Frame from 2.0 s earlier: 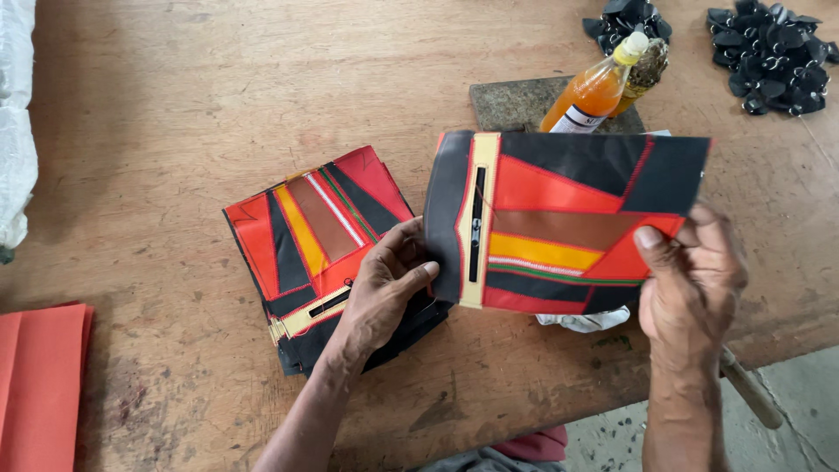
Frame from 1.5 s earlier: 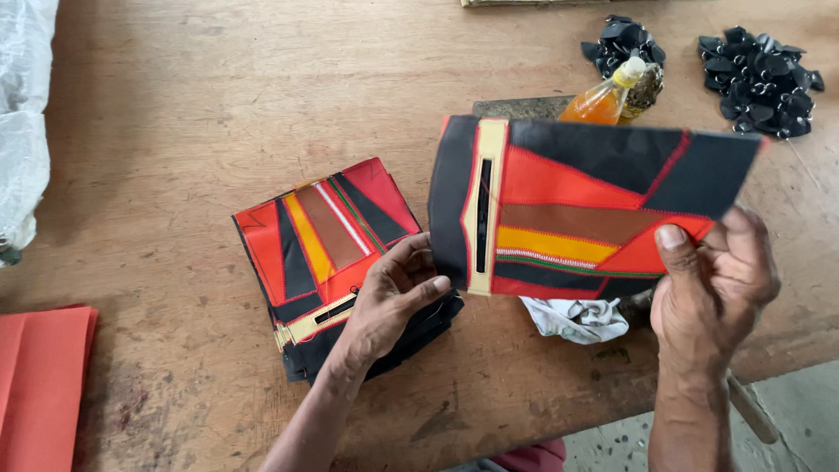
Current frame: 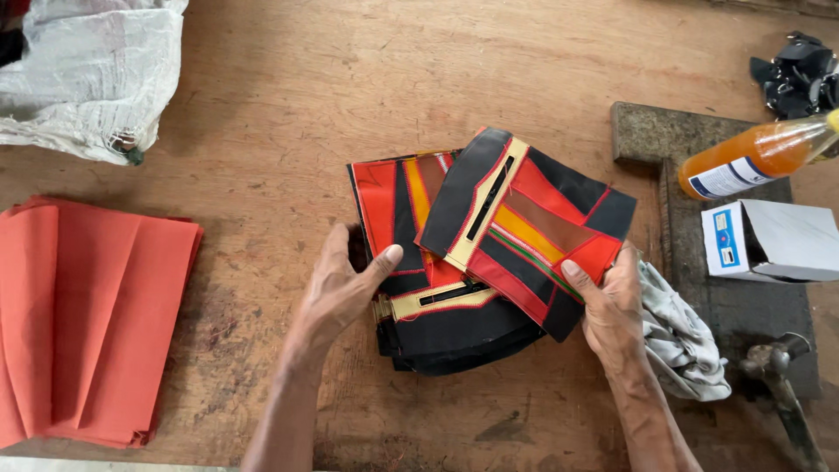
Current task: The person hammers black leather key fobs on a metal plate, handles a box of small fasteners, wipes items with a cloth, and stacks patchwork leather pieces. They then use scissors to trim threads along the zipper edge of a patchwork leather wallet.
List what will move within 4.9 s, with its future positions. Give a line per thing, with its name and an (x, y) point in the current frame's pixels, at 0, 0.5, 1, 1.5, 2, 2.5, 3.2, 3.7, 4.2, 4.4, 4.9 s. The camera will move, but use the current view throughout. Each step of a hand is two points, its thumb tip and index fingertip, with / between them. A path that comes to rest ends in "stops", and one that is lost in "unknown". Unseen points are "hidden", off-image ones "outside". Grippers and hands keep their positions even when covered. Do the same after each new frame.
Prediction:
patchwork leather panel with red lining: (527, 233) (528, 236) (728, 99) (582, 161) (578, 168) stops
stack of patchwork panels with white stripe: (439, 269) (442, 265) (451, 254) (422, 248) (367, 227) (378, 221) (368, 231) (370, 237) (396, 256) (391, 257) (376, 240)
left hand: (396, 252)/(365, 239) (414, 273)/(366, 220) (408, 269)/(364, 213) (380, 263)/(344, 210) (328, 226)/(287, 184) (338, 228)/(293, 186) (319, 249)/(281, 193) (308, 238)/(286, 208) (332, 255)/(314, 230) (331, 252)/(317, 227) (331, 236)/(319, 218)
right hand: (569, 265)/(593, 232) (571, 266)/(591, 234) (718, 207)/(753, 181) (578, 236)/(570, 201) (425, 215)/(447, 148) (461, 211)/(473, 164) (462, 229)/(470, 184) (481, 229)/(488, 196) (504, 229)/(511, 213) (499, 222)/(505, 206) (470, 203)/(465, 190)

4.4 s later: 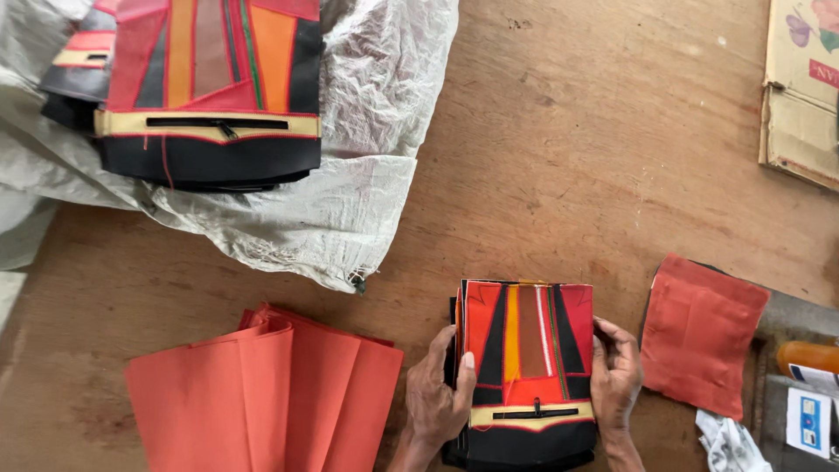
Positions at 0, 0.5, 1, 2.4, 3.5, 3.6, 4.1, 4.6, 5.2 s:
stack of patchwork panels with white stripe: (524, 374) (525, 367) (496, 356) (487, 330) stops
stack of patchwork panels with orange wedge: (203, 89) (203, 89) (203, 89) (253, 81) (252, 123) (249, 119) (252, 126) (267, 213) (264, 273)
left hand: (468, 355)/(453, 325) (462, 334)/(443, 306) (437, 339)/(424, 320) (155, 117)/(156, 134) (118, 181)/(124, 165) (116, 177)/(131, 164) (88, 201)/(144, 199) (146, 227)/(159, 221) (150, 273)/(175, 255)
right hand: (594, 333)/(602, 319) (589, 328)/(578, 307) (589, 313)/(554, 304) (327, 101)/(328, 95) (336, 131)/(355, 167) (314, 127)/(343, 165) (266, 156)/(304, 146) (288, 228)/(328, 195) (299, 290)/(349, 236)

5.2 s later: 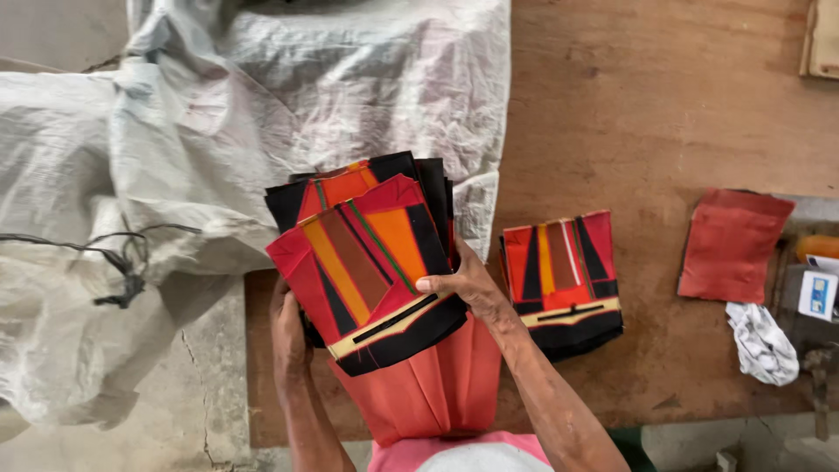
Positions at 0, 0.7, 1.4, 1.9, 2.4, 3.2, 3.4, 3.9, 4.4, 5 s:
stack of patchwork panels with orange wedge: (370, 262) (542, 267) (568, 278) (592, 312) (602, 311) (603, 310) (602, 312) (586, 303) (576, 306) (633, 309)
left hand: (294, 283)/(300, 263) (480, 298)/(475, 289) (508, 313)/(490, 280) (529, 338)/(506, 305) (518, 341)/(522, 327) (527, 354)/(520, 320) (530, 353)/(521, 319) (533, 322)/(500, 288) (512, 335)/(496, 298) (679, 337)/(682, 321)
right hand: (422, 285)/(432, 222) (590, 286)/(587, 240) (612, 309)/(606, 258) (638, 344)/(627, 297) (645, 333)/(628, 295) (642, 329)/(638, 290) (643, 330)/(636, 289) (632, 331)/(629, 284) (624, 334)/(614, 276) (663, 345)/(657, 290)

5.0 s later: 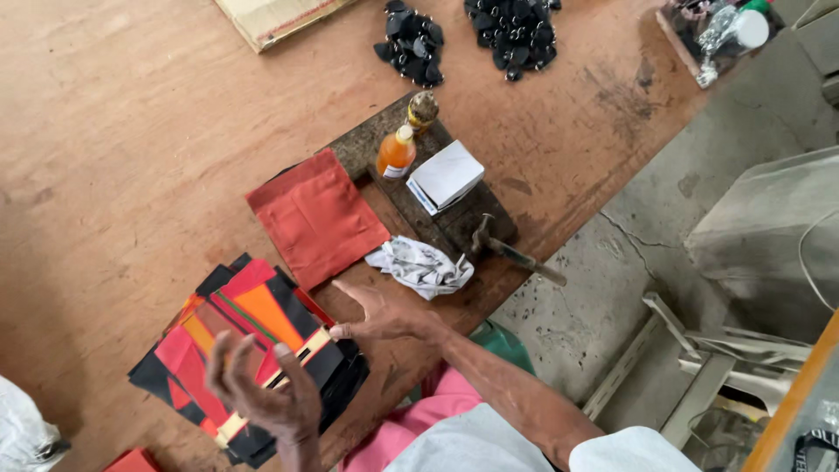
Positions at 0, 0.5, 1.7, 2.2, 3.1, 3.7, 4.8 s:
ball-peen hammer: (515, 254) (515, 254) (487, 209) (470, 218) stops
scissors with wrapped handles: hidden hidden hidden hidden (691, 0) (679, 10) (548, 138)
left hand: (276, 344)/(249, 336) (416, 289)/(409, 282) (444, 251)/(429, 221) (456, 246)/(436, 218) (590, 164)/(580, 132) (587, 147)/(570, 126) (575, 178)/(563, 156)
right hand: (330, 335)/(335, 277) (423, 287)/(416, 263) (471, 234)/(470, 206) (466, 233)/(450, 197) (636, 59)/(650, 38) (647, 41)/(649, 27) (568, 206)/(559, 195)

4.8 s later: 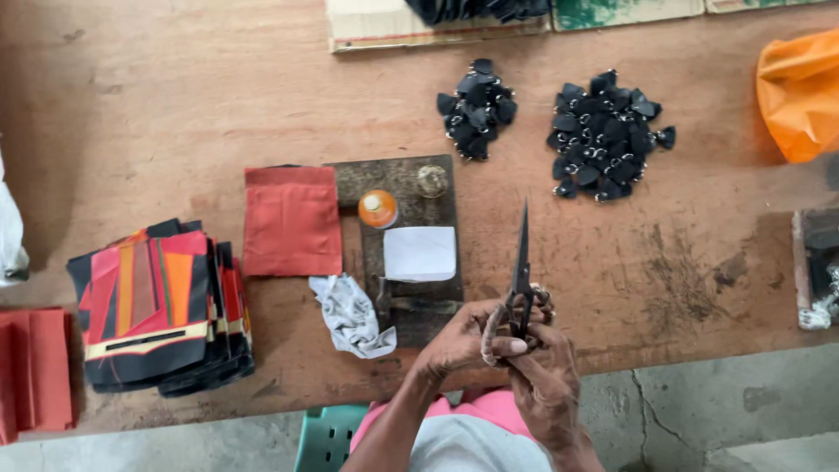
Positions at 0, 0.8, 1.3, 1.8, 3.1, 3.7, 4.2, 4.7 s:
scissors with wrapped handles: (520, 291) (475, 282) (515, 261) (506, 251) (502, 271) (506, 270) (501, 268) (496, 296)
large pile of black key fobs: (606, 136) (606, 136) (620, 119) (646, 109) (669, 104) (697, 110) (693, 131) (693, 131)
small pile of black key fobs: (476, 109) (476, 109) (476, 109) (476, 109) (552, 121) stops
left hand: (520, 348)/(536, 314) (491, 292)/(501, 282) (519, 269)/(523, 264) (512, 262)/(517, 258) (513, 276)/(517, 267) (516, 278)/(521, 268) (511, 276)/(516, 266) (507, 300)/(511, 297)
right hand: (513, 364)/(505, 349) (515, 307)/(518, 291) (563, 186)/(556, 158) (558, 147)/(557, 115) (509, 124)/(517, 84) (623, 105)/(644, 83) (597, 95)/(618, 62) (490, 278)/(486, 263)

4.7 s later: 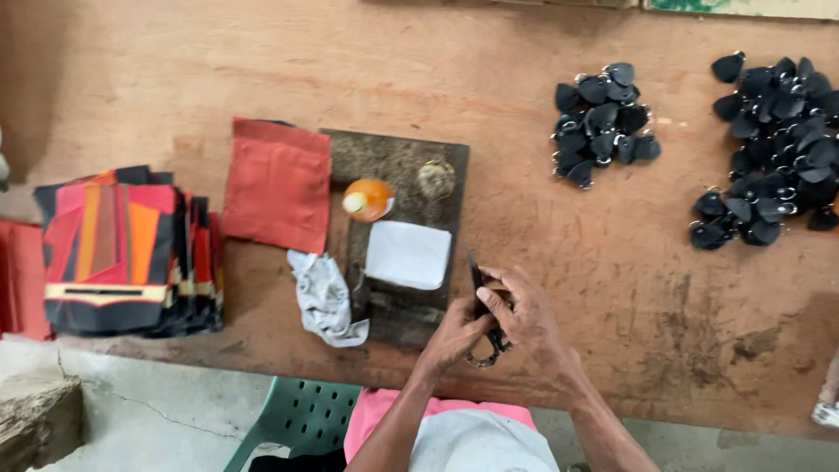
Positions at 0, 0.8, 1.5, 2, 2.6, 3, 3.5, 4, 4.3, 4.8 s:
ball-peen hammer: (400, 304) (400, 304) (400, 304) (400, 304) (400, 304) (400, 304) (400, 304) (407, 317) (419, 305) (427, 279)
scissors with wrapped handles: (484, 312) (355, 290) (323, 293) (325, 286) (337, 285) (336, 284) (338, 284) (336, 286) (337, 284) (328, 282)
small white cardboard box: (408, 254) (408, 254) (408, 254) (408, 254) (419, 239) (422, 233) (425, 232) (431, 232) (431, 232) (420, 232)
left hand: (497, 313)/(503, 309) (363, 304)/(371, 292) (333, 293)/(332, 281) (337, 290)/(332, 279) (352, 287)/(346, 276) (350, 287)/(346, 278) (353, 291)/(347, 277) (349, 290)/(346, 279) (350, 290)/(345, 279) (343, 283)/(340, 270)
right hand: (482, 292)/(484, 271) (350, 284)/(364, 264) (326, 230)/(351, 214) (421, 249)/(423, 243) (440, 253)/(438, 248) (461, 255)/(451, 246) (457, 276)/(451, 263) (427, 311)/(427, 287) (446, 297)/(441, 279) (426, 266)/(433, 220)

